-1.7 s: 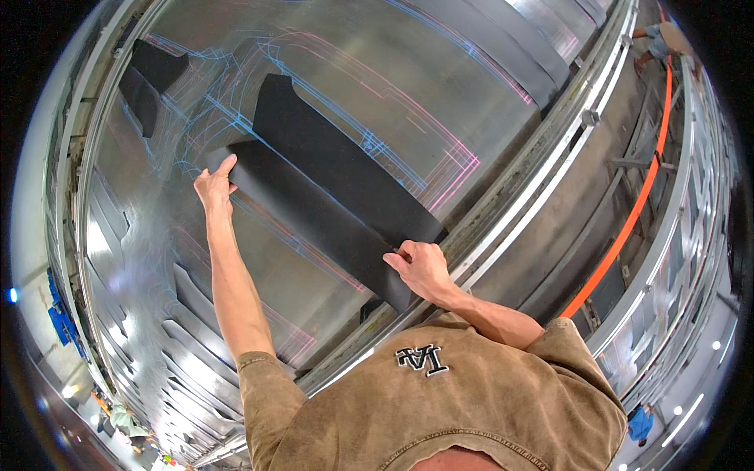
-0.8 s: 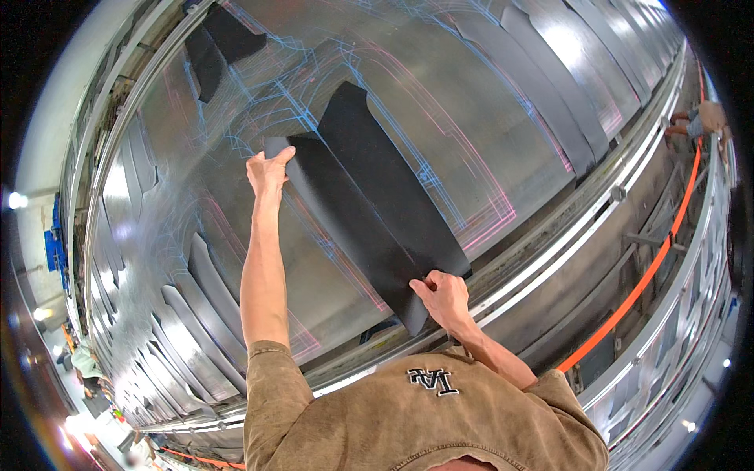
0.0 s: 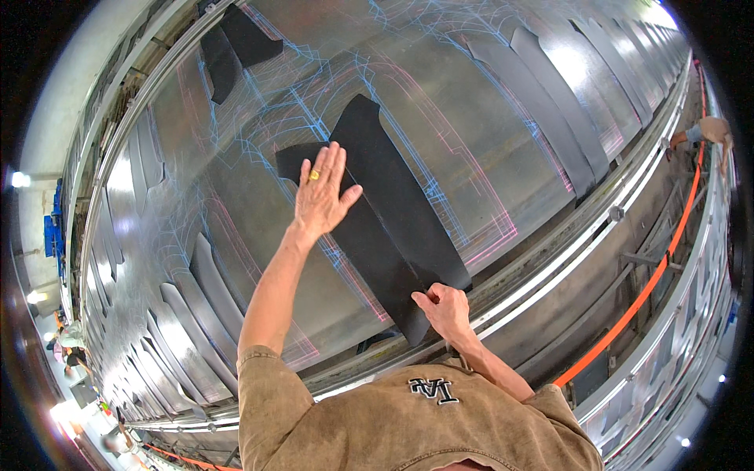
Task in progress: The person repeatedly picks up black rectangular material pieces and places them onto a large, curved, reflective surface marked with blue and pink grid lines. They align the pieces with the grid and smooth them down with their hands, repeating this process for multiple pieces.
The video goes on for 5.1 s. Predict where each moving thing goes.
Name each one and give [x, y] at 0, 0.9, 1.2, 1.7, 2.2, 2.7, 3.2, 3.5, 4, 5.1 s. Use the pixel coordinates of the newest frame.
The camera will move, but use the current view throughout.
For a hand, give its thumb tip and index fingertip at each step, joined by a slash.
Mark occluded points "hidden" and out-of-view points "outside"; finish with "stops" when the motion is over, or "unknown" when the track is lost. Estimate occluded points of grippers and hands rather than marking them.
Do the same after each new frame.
black fabric panel: [359, 241] [348, 230] [349, 231] [349, 232] [354, 252] [349, 252] [353, 238] [351, 238] [351, 239] [347, 245]
left hand: [357, 187]/[338, 149] [410, 294]/[395, 250] [419, 320]/[412, 275] [400, 313]/[390, 293] [327, 203]/[340, 205] [305, 175]/[311, 174] [290, 153]/[282, 156] [292, 154]/[284, 156] [293, 154]/[286, 157] [289, 153]/[279, 156]
right hand: [415, 295]/[428, 302] [420, 308]/[436, 303] [426, 309]/[437, 305] [414, 305]/[423, 307] [395, 314]/[399, 320] [409, 329]/[412, 335] [419, 302]/[423, 307] stops

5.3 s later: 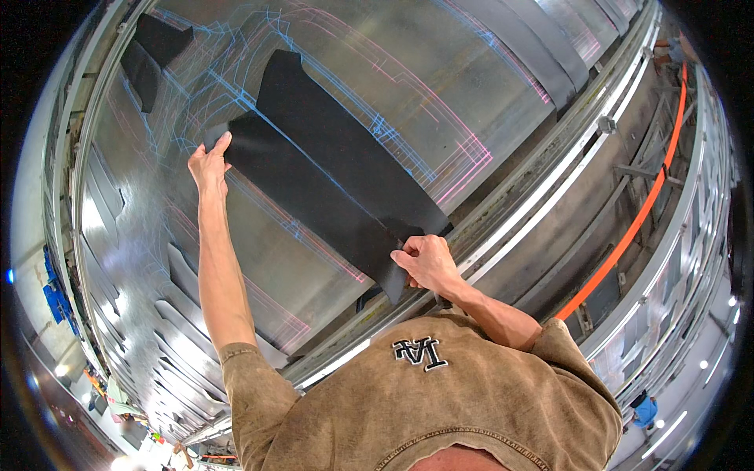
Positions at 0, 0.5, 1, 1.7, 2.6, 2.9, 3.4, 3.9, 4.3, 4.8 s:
left hand: [228, 133]/[220, 138] [235, 132]/[220, 138] [267, 140]/[251, 116] [275, 139]/[240, 122] [277, 149]/[237, 134] [263, 143]/[229, 133] [324, 78]/[293, 51] [404, 224]/[390, 180] [396, 245]/[415, 215] [417, 266]/[410, 231]
right hand: [394, 253]/[405, 263] [397, 252]/[408, 264] [396, 253]/[409, 262] [398, 254]/[412, 259] [411, 256]/[426, 253] [411, 261]/[426, 255] [414, 264]/[427, 260] [428, 249]/[437, 241] [432, 251]/[439, 248] [432, 245]/[436, 241]

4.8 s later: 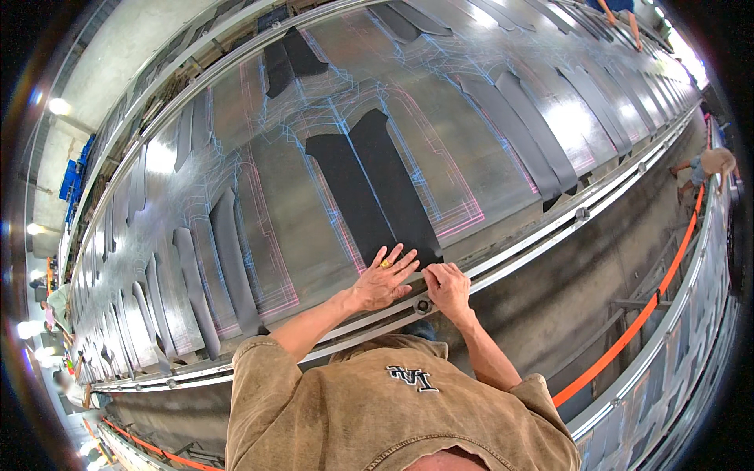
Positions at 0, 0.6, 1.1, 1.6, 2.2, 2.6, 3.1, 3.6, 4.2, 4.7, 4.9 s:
black fabric panel: [233, 257] [233, 257] [233, 257] [233, 257] [233, 257] [237, 261] [241, 260] [252, 266] stops
left hand: [410, 289]/[415, 261] [250, 328]/[241, 323] [252, 324]/[250, 323] [244, 321]/[240, 323] [243, 323]/[238, 325] [244, 321]/[247, 324] [253, 332]/[246, 315] [257, 251]/[243, 225] [205, 303]/[193, 296] [225, 342]/[228, 337] [221, 332]/[227, 329]
right hand: [428, 272]/[432, 269] [374, 288]/[376, 284] [321, 309]/[330, 306] [336, 223]/[377, 203] [365, 268]/[412, 248] [337, 289]/[351, 277] [267, 339]/[264, 316] [269, 355]/[273, 328] [260, 343]/[262, 329] [226, 326]/[233, 327] [227, 331]/[232, 333]

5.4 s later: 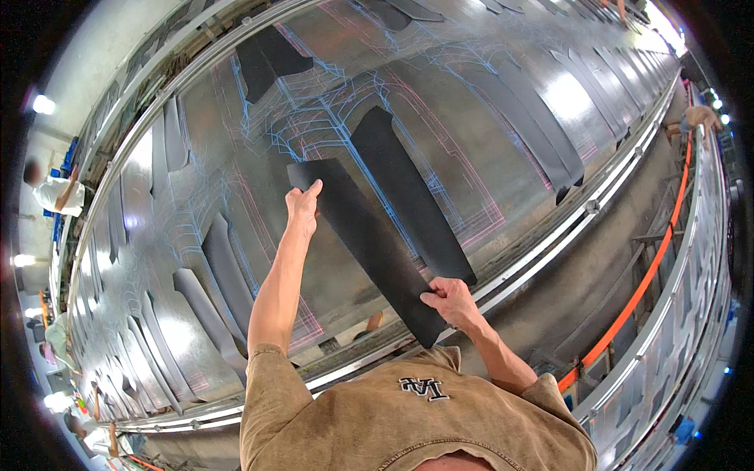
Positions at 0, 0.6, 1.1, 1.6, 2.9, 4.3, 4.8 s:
black fabric panel: [368, 245] [370, 226] [365, 225] [365, 223] [362, 229] [365, 222] [364, 221]
left hand: [318, 182]/[311, 186] [322, 160]/[314, 164] [321, 160]/[314, 166] [322, 160]/[314, 166] [319, 159]/[307, 164] [321, 160]/[313, 166] [323, 159]/[315, 167]
right hand: [423, 297]/[429, 298] [420, 275]/[424, 281] [418, 275]/[423, 283] [418, 277]/[425, 284] [414, 277]/[423, 286] [417, 277]/[427, 290] [418, 278]/[429, 290]

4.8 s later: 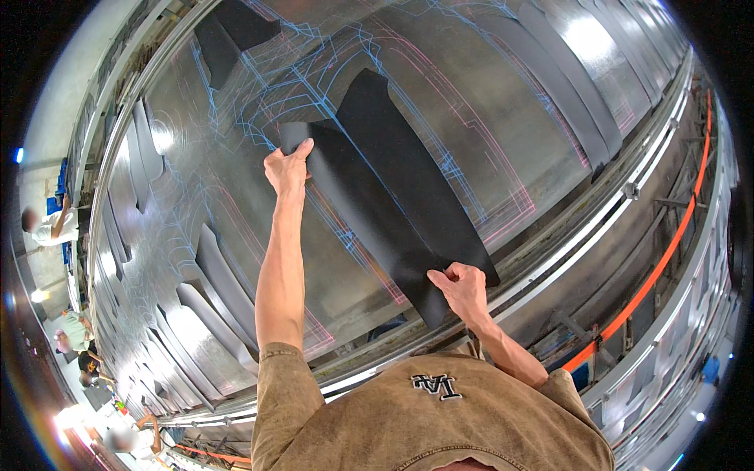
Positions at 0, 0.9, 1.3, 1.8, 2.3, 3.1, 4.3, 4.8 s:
black fabric panel: [365, 218] [377, 223] [385, 230] [367, 212] stops
left hand: [310, 140]/[302, 150] [365, 153]/[368, 119] [389, 179]/[392, 144] [437, 291]/[452, 269] [383, 216]/[356, 178] [388, 226]/[360, 192] unknown
right hand: [433, 274]/[446, 286] [432, 275]/[445, 284] [443, 280]/[460, 286] [418, 244]/[425, 210] [350, 130]/[364, 88] [408, 296]/[405, 252] [427, 335]/[432, 323] [347, 364]/[346, 355]

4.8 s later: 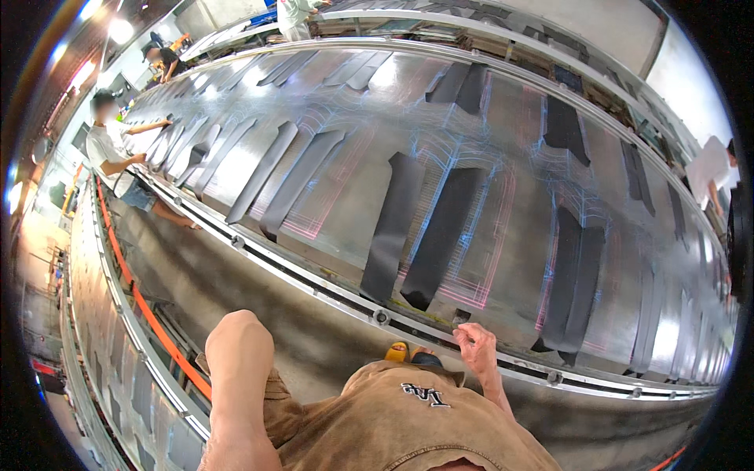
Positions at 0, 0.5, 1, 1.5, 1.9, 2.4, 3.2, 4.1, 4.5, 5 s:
black fabric panel: [392, 227] [392, 227] [392, 227] [381, 226] [375, 241] [391, 236] [397, 226] [396, 226] stops
right hand: [451, 333]/[455, 329] [458, 309]/[462, 304] [405, 300]/[409, 302] [381, 287]/[385, 292] [376, 290]/[377, 298] [384, 301]/[388, 311] [382, 290]/[382, 301] stops

